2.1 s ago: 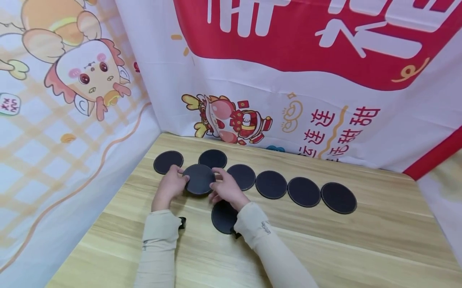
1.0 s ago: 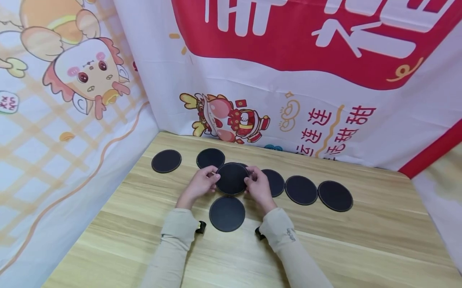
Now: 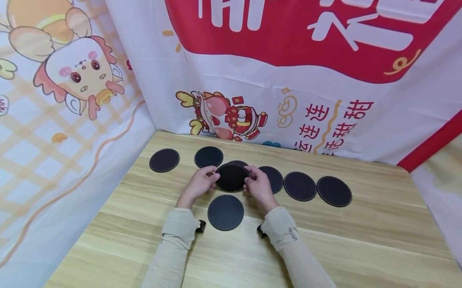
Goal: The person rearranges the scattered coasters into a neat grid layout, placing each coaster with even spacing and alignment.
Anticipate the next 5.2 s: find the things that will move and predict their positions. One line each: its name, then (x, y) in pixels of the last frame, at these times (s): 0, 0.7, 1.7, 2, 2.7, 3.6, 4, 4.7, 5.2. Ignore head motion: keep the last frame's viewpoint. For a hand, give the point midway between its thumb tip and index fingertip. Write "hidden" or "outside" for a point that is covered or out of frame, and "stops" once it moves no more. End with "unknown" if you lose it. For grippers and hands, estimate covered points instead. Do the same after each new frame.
round black coaster: (231, 178) (240, 172) (258, 188) (260, 196) (261, 210) (263, 215) (263, 217) stops
left hand: (216, 174) (223, 163) (242, 180) (245, 188) (248, 205) (226, 198) (220, 199) (218, 202) (219, 205)
right hand: (241, 174) (251, 168) (268, 184) (269, 192) (269, 205) (271, 209) (270, 214) (271, 217) (273, 217)

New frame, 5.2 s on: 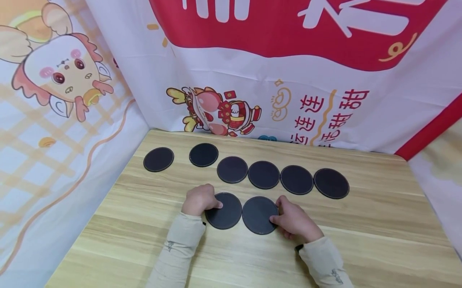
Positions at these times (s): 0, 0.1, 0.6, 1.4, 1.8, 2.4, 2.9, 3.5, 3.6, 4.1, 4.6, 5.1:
round green-black coaster: (204, 154) (204, 154) (204, 154) (204, 154) (199, 157) (189, 175) (190, 176) (190, 178) (189, 177) (195, 168) (204, 166) (218, 164)
left hand: (214, 203) (214, 203) (214, 202) (208, 183) (196, 170) (185, 177) (182, 172) (174, 177) (173, 174) (179, 164) (187, 162) (200, 161)
right hand: (269, 213) (269, 213) (275, 212) (274, 209) (253, 199) (205, 185) (196, 181) (199, 175) (201, 173) (207, 164) (215, 161) (230, 160)

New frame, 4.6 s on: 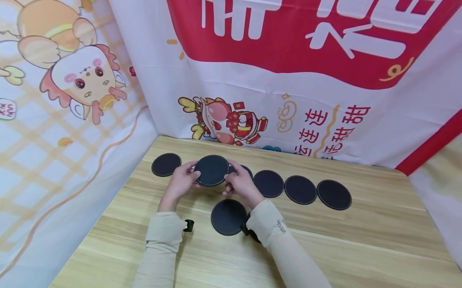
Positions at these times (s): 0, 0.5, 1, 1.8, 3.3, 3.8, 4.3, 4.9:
round green-black coaster: (212, 170) (226, 169) (245, 174) (267, 183) (303, 214) (305, 223) (305, 226) (305, 232)
left hand: (196, 167) (209, 166) (227, 170) (249, 177) (284, 204) (287, 214) stops
right hand: (223, 166) (238, 166) (255, 170) (278, 179) (315, 213) (316, 221) (315, 224) (319, 229)

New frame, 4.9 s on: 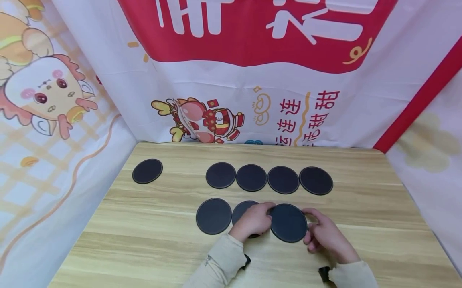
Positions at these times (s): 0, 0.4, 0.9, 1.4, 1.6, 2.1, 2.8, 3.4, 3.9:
round black coaster: (147, 171) (147, 171) (147, 171) (148, 172) (149, 172) (175, 178) (179, 179) stops
left hand: (269, 209) (269, 210) (244, 192) unknown
right hand: (301, 218) (303, 219) (295, 210) (276, 201) (266, 197) (224, 189) (186, 179) (192, 180) (179, 179)

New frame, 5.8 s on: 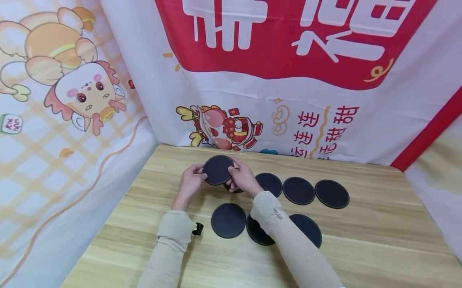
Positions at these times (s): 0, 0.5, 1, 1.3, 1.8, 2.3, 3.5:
round black coaster: (218, 170) (242, 171) (267, 177) (279, 181) (302, 192) (326, 203) (348, 230)
left hand: (203, 170) (226, 169) (250, 174) (262, 176) (284, 186) (306, 197) (322, 222)
right hand: (226, 160) (251, 162) (276, 169) (289, 174) (311, 184) (336, 197) (353, 219)

